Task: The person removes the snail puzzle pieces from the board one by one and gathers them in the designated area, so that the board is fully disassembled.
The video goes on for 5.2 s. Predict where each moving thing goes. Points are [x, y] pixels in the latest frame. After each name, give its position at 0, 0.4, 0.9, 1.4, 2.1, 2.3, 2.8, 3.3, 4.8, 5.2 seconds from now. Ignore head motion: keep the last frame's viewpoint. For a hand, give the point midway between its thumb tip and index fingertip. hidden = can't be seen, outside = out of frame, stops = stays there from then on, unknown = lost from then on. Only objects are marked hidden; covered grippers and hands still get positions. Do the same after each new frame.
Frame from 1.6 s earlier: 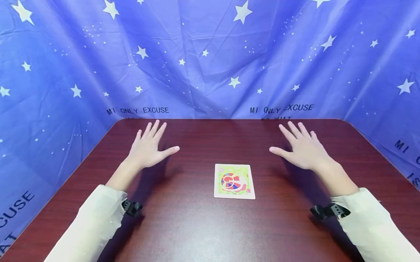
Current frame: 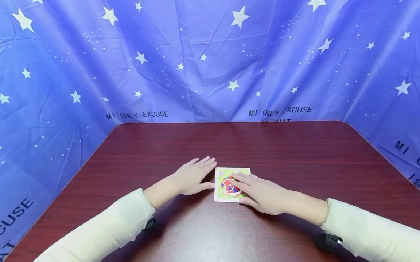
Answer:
left hand: [219, 175] [224, 182] [224, 182] [224, 180] [224, 175] [225, 174] [225, 174] [226, 173] [226, 171] [221, 167]

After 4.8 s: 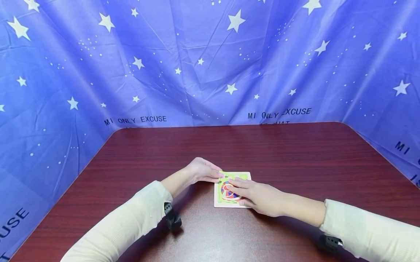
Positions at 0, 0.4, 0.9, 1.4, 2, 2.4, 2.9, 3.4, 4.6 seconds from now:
green and pink corner puzzle piece: [221, 176] [219, 173] [209, 172] [195, 170] [179, 167] [172, 166] stops
left hand: [225, 175] [220, 171] [209, 169] [195, 167] [179, 164] [174, 163] stops

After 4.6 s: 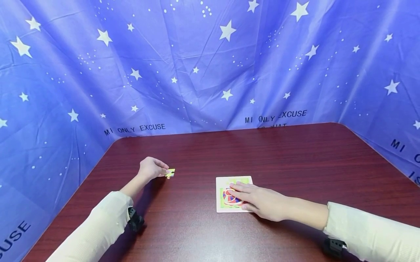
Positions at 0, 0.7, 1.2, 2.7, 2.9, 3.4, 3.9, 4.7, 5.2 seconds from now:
left hand: [170, 171] [170, 169] [173, 168] [230, 182] [232, 183] [231, 182] [233, 182] [234, 182] [230, 179]

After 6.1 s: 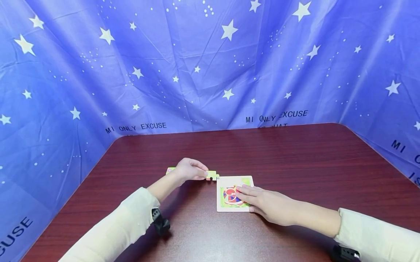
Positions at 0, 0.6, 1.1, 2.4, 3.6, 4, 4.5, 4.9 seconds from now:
green edge puzzle piece with two tabs: [211, 175] [195, 168] [188, 169] stops
left hand: [210, 174] [194, 166] [187, 167] [183, 169] [184, 169] [189, 165] [209, 168] [223, 174]

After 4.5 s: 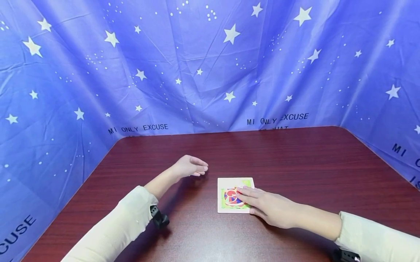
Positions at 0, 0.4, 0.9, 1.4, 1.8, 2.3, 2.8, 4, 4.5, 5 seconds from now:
green corner puzzle piece: [247, 183] [247, 183] [247, 183] [247, 183] [247, 184] [247, 184] [247, 183] [235, 179] [222, 173] [207, 169]
left hand: [210, 169] [224, 176] [241, 181] [245, 181] [243, 178] [245, 179] [246, 181] [237, 176] [222, 171] [207, 166]

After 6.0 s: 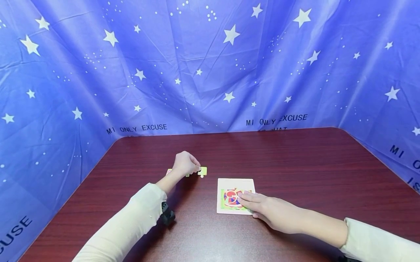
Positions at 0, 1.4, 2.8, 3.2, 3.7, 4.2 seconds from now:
left hand: [203, 169] [224, 189] [229, 195] stops
right hand: [249, 208] [249, 209] [241, 207] stops

